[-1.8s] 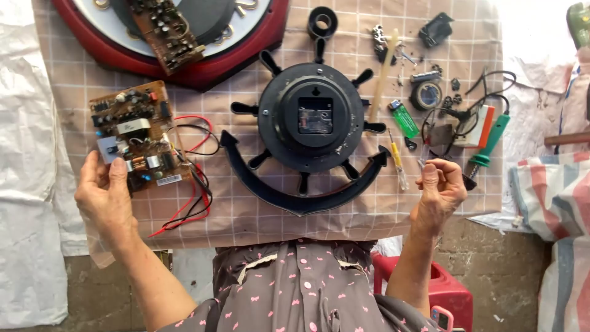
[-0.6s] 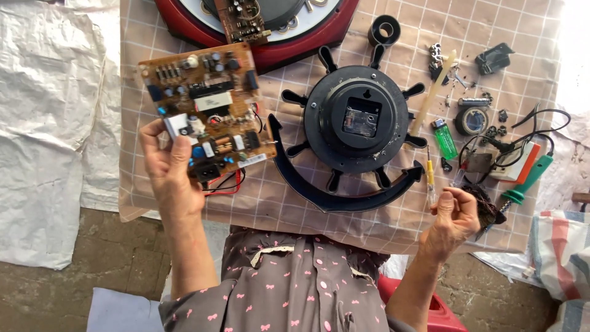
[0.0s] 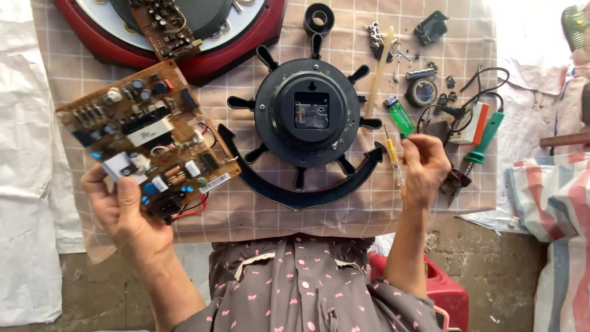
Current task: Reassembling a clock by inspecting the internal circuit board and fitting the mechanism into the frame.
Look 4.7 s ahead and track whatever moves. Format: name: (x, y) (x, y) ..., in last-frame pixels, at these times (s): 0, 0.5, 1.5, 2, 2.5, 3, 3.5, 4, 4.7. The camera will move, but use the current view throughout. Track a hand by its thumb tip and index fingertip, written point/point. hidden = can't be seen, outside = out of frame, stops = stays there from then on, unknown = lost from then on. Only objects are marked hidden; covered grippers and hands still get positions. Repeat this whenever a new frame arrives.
brown power supply circuit board: (149, 140) (187, 147) (192, 151) (184, 143) (186, 140) (184, 143) (192, 144) (209, 152) (233, 155)
yellow-handled screwdriver: (393, 155) (393, 155) (393, 155) (390, 156) (425, 157) (353, 182) (322, 189) (299, 159) (315, 171)
left hand: (129, 180)/(110, 167) (161, 178)/(147, 166) (157, 181)/(149, 167) (159, 178)/(147, 167) (170, 174)/(154, 168) (169, 180)/(151, 173) (173, 180)/(156, 171) (186, 191)/(170, 177) (199, 208)/(191, 166)
right hand: (406, 140)/(410, 138) (383, 83)/(384, 86) (387, 77)/(395, 66) (392, 166)/(404, 159) (424, 165)/(426, 164) (353, 189)/(361, 181) (328, 196)/(327, 181) (291, 182)/(282, 164) (297, 187)/(301, 182)

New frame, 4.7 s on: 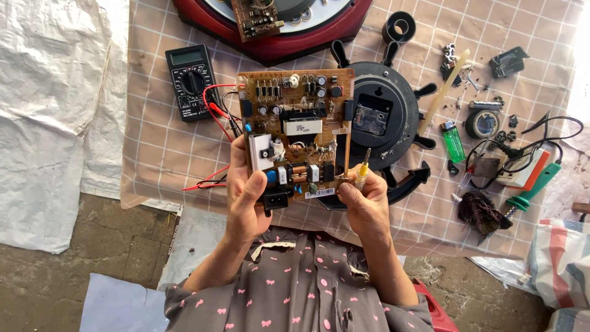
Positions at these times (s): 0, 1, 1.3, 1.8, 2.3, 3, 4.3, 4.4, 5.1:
brown power supply circuit board: (296, 136) (300, 145) (299, 145) (302, 147) (304, 150) (306, 152) (312, 154) (310, 154) (307, 149)
yellow-handled screwdriver: (363, 172) (322, 173) (319, 173) (320, 175) (321, 179) (321, 184) (327, 187) (327, 188) (336, 198)
left hand: (264, 177)/(261, 135) (287, 180)/(276, 150) (287, 180)/(275, 149) (287, 180)/(276, 150) (288, 184)/(277, 152) (288, 185)/(278, 153) (293, 187)/(286, 156) (293, 187)/(286, 156) (296, 186)/(293, 153)
right hand: (341, 184)/(346, 180) (341, 176)/(339, 166) (338, 178)/(336, 167) (341, 178)/(335, 170) (342, 184)/(339, 175) (352, 190)/(340, 185) (370, 193)/(345, 186) (371, 196)/(344, 188) (351, 207)/(343, 211)

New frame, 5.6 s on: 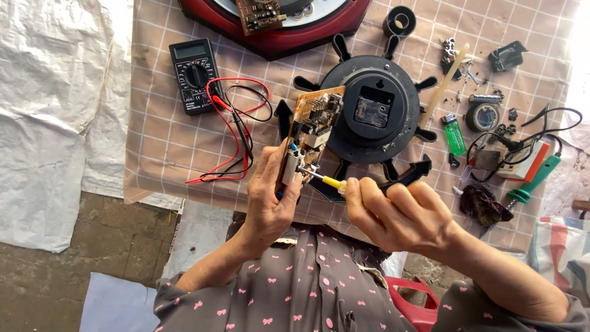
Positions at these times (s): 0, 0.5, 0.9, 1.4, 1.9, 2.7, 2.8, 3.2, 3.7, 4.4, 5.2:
right hand: (357, 191)/(350, 184) (352, 178)/(358, 210) (360, 187)/(351, 179) (356, 182)/(355, 206) (365, 189)/(354, 179) (351, 185)/(355, 185) (370, 185)/(356, 175) (352, 192)/(347, 213) (362, 186)/(353, 180) (350, 188)/(348, 175) (355, 180)/(353, 177)

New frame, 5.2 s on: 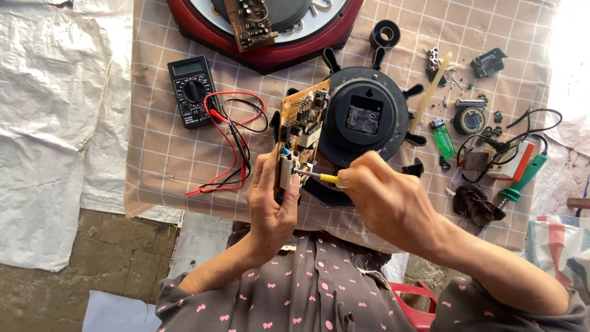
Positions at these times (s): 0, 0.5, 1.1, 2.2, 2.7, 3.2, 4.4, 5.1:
right hand: (346, 183)/(345, 180) (341, 180)/(335, 207) (356, 180)/(344, 169) (345, 177)/(342, 196) (363, 182)/(346, 178) (340, 185)/(341, 179) (341, 180)/(335, 187) (352, 180)/(350, 182)

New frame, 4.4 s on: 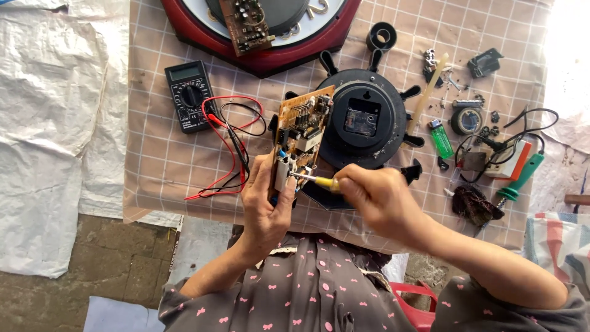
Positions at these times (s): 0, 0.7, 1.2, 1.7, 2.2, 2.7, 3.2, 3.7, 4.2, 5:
brown power supply circuit board: (301, 142) (309, 146) (291, 139) (306, 144) (307, 146) (308, 142) (292, 158) (306, 161) (304, 159) (308, 151)
yellow-handled screwdriver: (327, 183) (336, 182) (353, 170) (340, 178) (335, 176) (335, 184) (319, 197) (330, 203) (327, 202) (341, 182)
left hand: (290, 176)/(285, 146) (297, 179)/(290, 148) (282, 171)/(273, 141) (295, 175)/(285, 149) (299, 176)/(287, 149) (295, 178)/(289, 147) (282, 192)/(274, 162) (295, 195)/(288, 164) (293, 194)/(288, 165) (302, 191)/(291, 158)
right hand: (340, 184)/(334, 191) (351, 184)/(350, 186) (369, 172)/(360, 178) (346, 186)/(346, 174) (341, 180)/(342, 173) (342, 190)/(347, 195) (336, 208)/(330, 204) (333, 218)/(338, 193) (334, 202)/(332, 207) (318, 190)/(319, 185)

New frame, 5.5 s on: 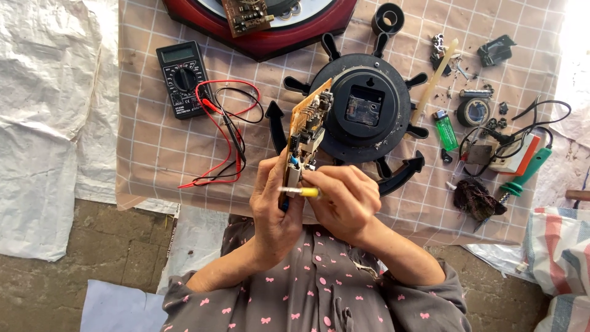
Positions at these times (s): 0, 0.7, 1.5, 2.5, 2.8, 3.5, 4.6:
brown power supply circuit board: (307, 137) (321, 145) (316, 143) (315, 142) (314, 137) (239, 120) (253, 130)
yellow-handled screwdriver: (312, 192) (310, 206) (330, 189) (307, 216) (319, 207) (466, 161) (482, 192)
left hand: (303, 182)/(287, 146) (313, 186)/(303, 152) (305, 183)/(295, 151) (309, 183)/(300, 154) (304, 180)/(302, 153) (220, 150)/(198, 110) (226, 162)/(208, 121)
right hand: (304, 181)/(306, 177) (321, 198)/(316, 182) (313, 182)/(316, 179) (322, 191)/(314, 181) (318, 182)/(314, 180) (443, 170)/(442, 177) (467, 191)/(464, 189)

